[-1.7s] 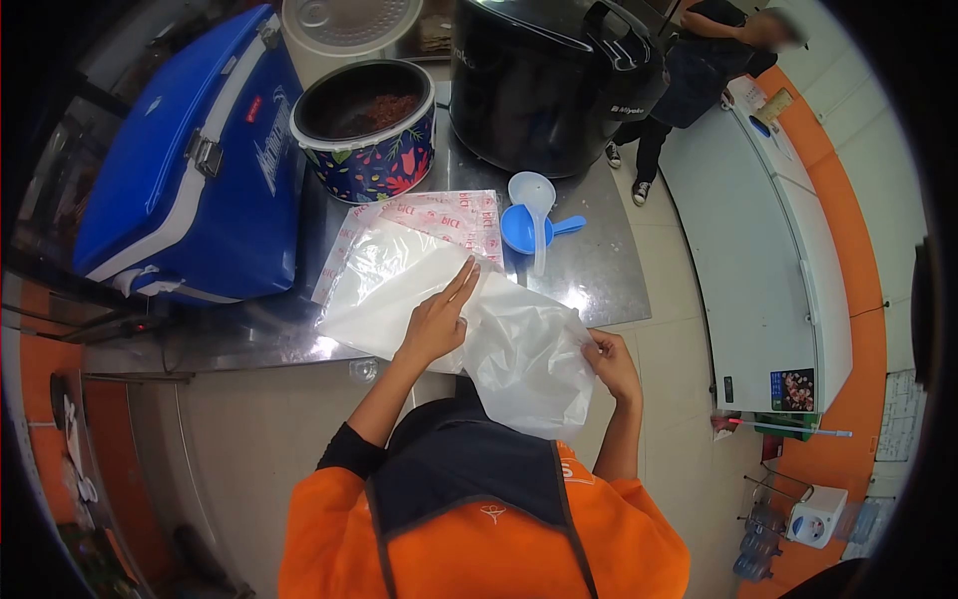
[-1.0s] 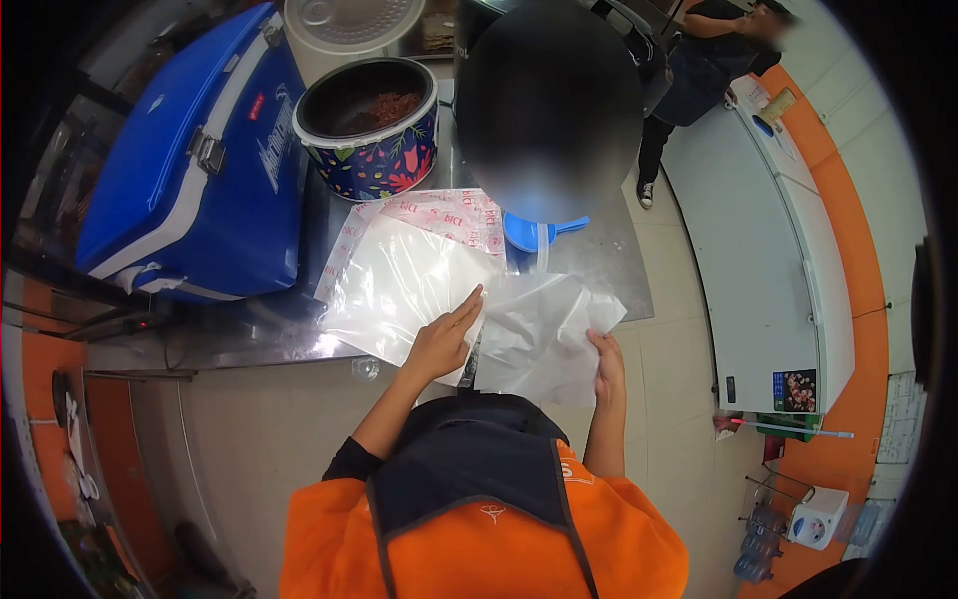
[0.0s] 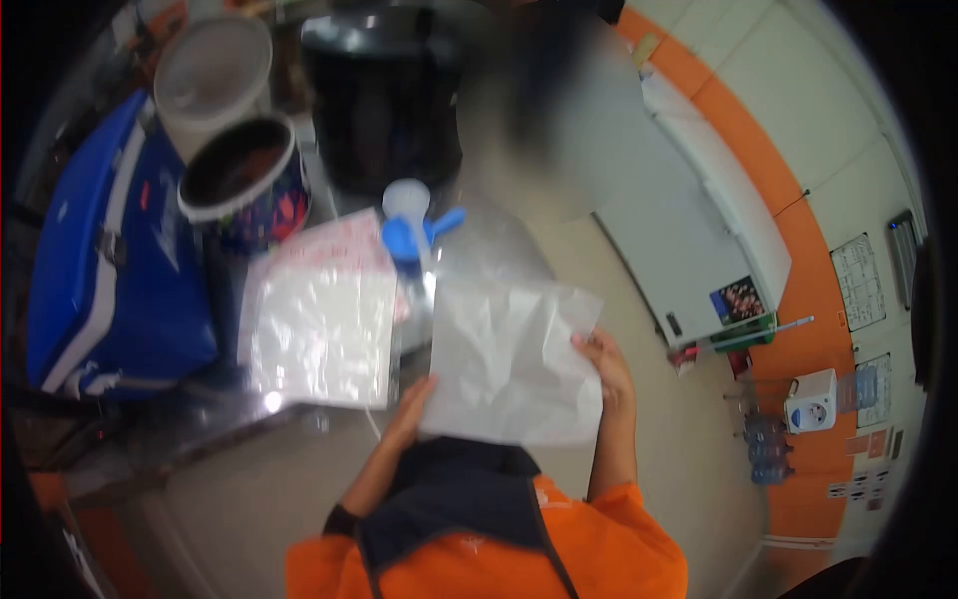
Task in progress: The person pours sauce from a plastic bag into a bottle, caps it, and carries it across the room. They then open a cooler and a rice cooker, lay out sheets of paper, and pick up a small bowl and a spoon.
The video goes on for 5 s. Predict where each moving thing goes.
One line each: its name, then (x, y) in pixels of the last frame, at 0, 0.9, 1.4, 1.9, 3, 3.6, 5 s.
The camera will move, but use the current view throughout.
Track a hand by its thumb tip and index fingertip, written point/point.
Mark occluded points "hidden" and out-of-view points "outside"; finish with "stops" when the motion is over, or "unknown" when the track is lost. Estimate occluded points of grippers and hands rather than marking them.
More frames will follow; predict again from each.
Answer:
white paper sheet: (512, 359) (619, 325) (567, 330) (521, 299) (442, 327) (443, 334) (427, 328)
left hand: (429, 380)/(439, 382) (552, 317)/(560, 316) (485, 315)/(497, 310) (383, 343)/(354, 331) (345, 339)/(345, 323) (361, 353)/(363, 313) (376, 357)/(387, 306)
right hand: (574, 338)/(566, 326) (664, 347)/(656, 328) (618, 342)/(602, 334) (597, 322)/(579, 317) (503, 318)/(485, 309) (494, 316)/(483, 306) (456, 304)/(457, 305)

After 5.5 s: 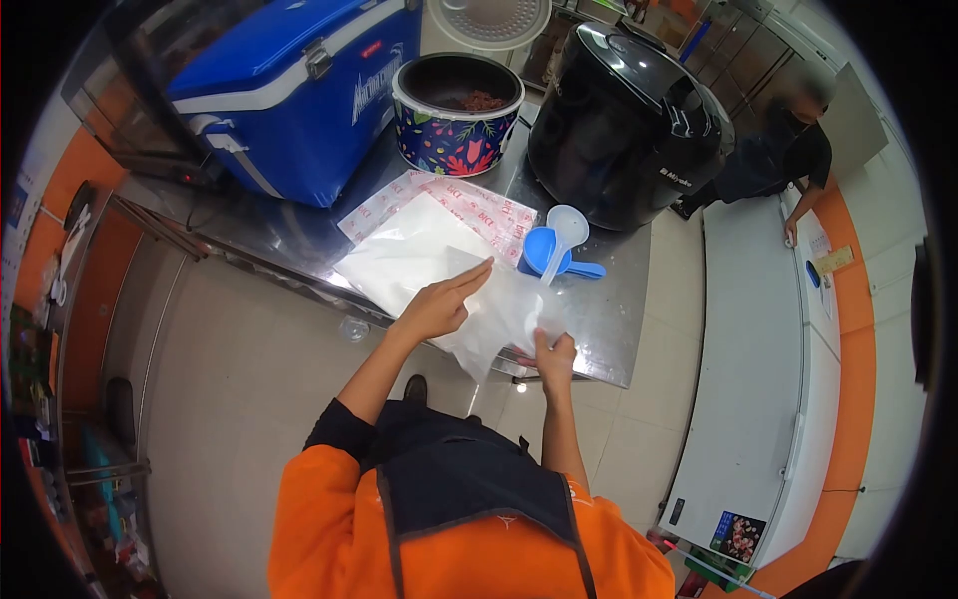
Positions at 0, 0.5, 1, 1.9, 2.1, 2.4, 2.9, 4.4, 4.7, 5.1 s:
white paper sheet: (497, 317) (478, 313) (459, 296) hidden hidden hidden hidden hidden hidden hidden
clear plastic pack of white papers: (407, 258) (413, 263) (419, 287) (565, 410) (605, 377) (596, 375) (574, 394) (252, 232) (258, 235) (251, 232)
left hand: (453, 308)/(493, 272) (453, 331)/(492, 297) (451, 350)/(494, 309) (630, 516)/(651, 520) (628, 492)/(633, 494) (598, 473)/(599, 468) (537, 396)/(552, 401) (214, 243)/(224, 243) (220, 245)/(212, 266) (218, 251)/(231, 249)
right hand: (536, 328)/(538, 325) (506, 327)/(508, 324) (476, 310)/(482, 306) (602, 469)/(588, 458) (617, 446)/(603, 437) (604, 433)/(592, 422) (569, 470)/(561, 448) (272, 159)/(317, 116) (299, 175)/(329, 137) (449, 264)/(455, 254)

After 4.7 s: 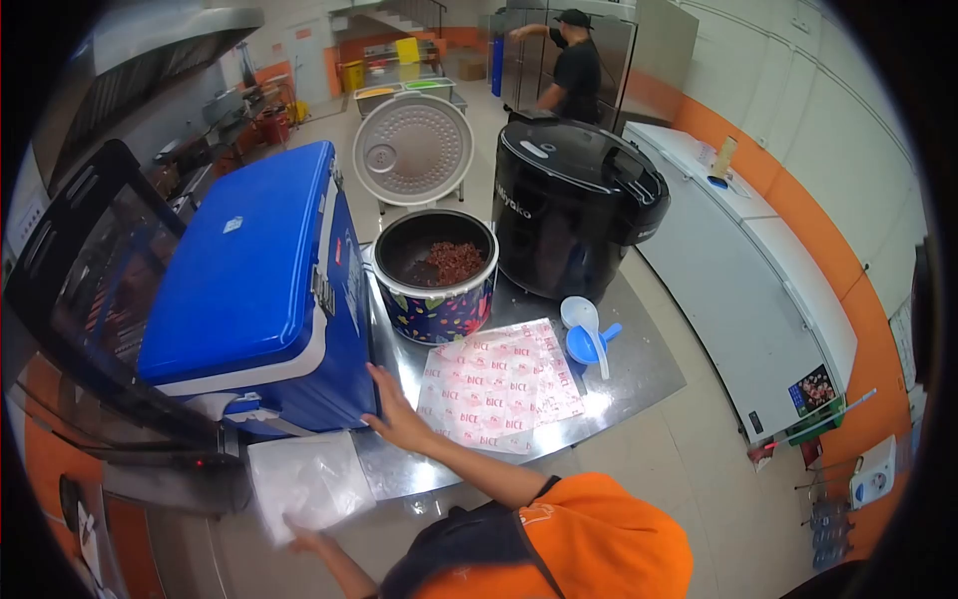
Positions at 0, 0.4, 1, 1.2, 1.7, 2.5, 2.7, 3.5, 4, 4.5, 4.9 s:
clear plastic pack of white papers: (310, 482) (311, 485) (306, 468) (306, 465) (322, 462) stops
pink-printed RICE paper sheet: (476, 392) (476, 392) (476, 392) (476, 392) (476, 392) (479, 398) (481, 403) (476, 410) (469, 435) (467, 432) (459, 407)
pack of pink-printed RICE papers: (545, 371) (545, 371) (545, 371) (545, 371) (545, 371) (537, 371) (540, 373) (530, 379) (516, 389) (515, 394) (518, 398)
left hand: (285, 513)/(286, 534) (299, 522)/(304, 512) (288, 473)/(264, 479) (304, 445)/(284, 449) (322, 449)/(312, 436) (442, 408)/(409, 395) (448, 423)/(423, 414) (447, 444)/(429, 434) (443, 466)/(422, 457) (436, 453)/(426, 451) (453, 445)/(435, 452)
right hand: (367, 418)/(376, 367) (537, 405)/(537, 395) (549, 392)/(545, 382) (543, 396)/(538, 387) (546, 405)/(541, 395) (559, 400)/(574, 383) (570, 391)/(582, 380) (563, 396)/(563, 381) (550, 401)/(552, 388) (541, 407)/(550, 396) (543, 407)/(550, 398)

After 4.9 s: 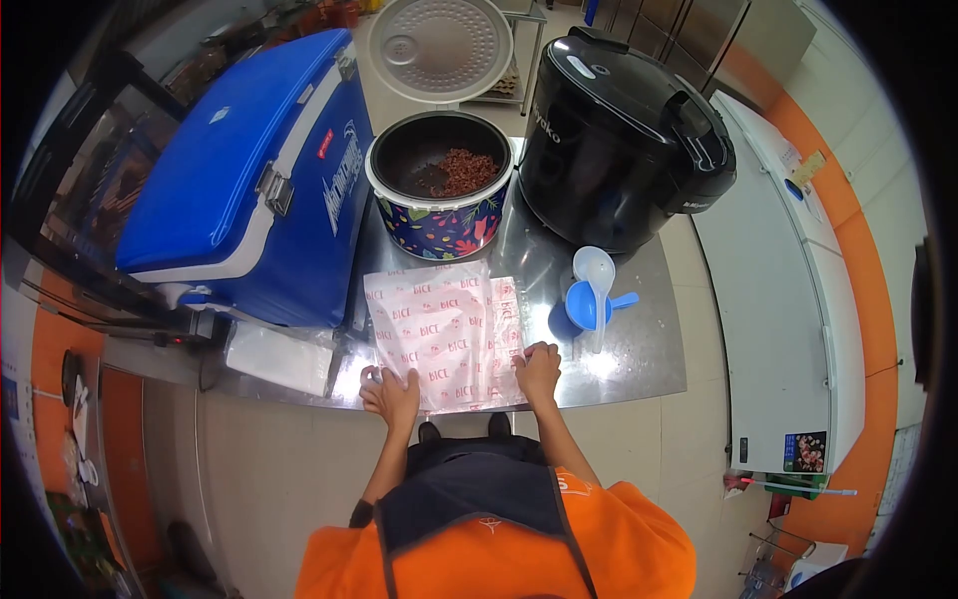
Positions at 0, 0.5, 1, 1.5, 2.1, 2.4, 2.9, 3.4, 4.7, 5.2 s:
pink-printed RICE paper sheet: (428, 332) (415, 344) (400, 357) (424, 345) (406, 348) (409, 349) (461, 336) (462, 332) (491, 311) (491, 311)
pack of pink-printed RICE papers: (494, 341) (491, 334) (483, 373) (483, 373) (491, 342) (495, 342) (404, 381) (407, 323) stops
white plastic rice spoon: (600, 294) (600, 294) (600, 294) (600, 294) (600, 294) (600, 294) (600, 294) (600, 294) (631, 262) (644, 283)
small white bowl: (593, 265) (593, 265) (593, 265) (593, 265) (593, 265) (593, 265) (593, 265) (593, 265) (570, 256) (560, 268)
left hand: (409, 373)/(391, 374) (391, 378)/(379, 382) (375, 394)/(365, 374) (431, 387)/(443, 379) (422, 385)/(443, 376) (426, 385)/(445, 377) (499, 387)/(510, 401) (434, 398)/(426, 406) (552, 263)/(538, 252) (562, 298)/(544, 268)
right hand: (518, 360)/(529, 353) (481, 367)/(492, 365) (471, 288)/(470, 292) (478, 375)/(487, 345) (513, 378)/(524, 371) (526, 371)/(529, 373) (513, 360)/(520, 354) (574, 328)/(594, 315) (599, 280)/(614, 278) (627, 312)/(633, 309)

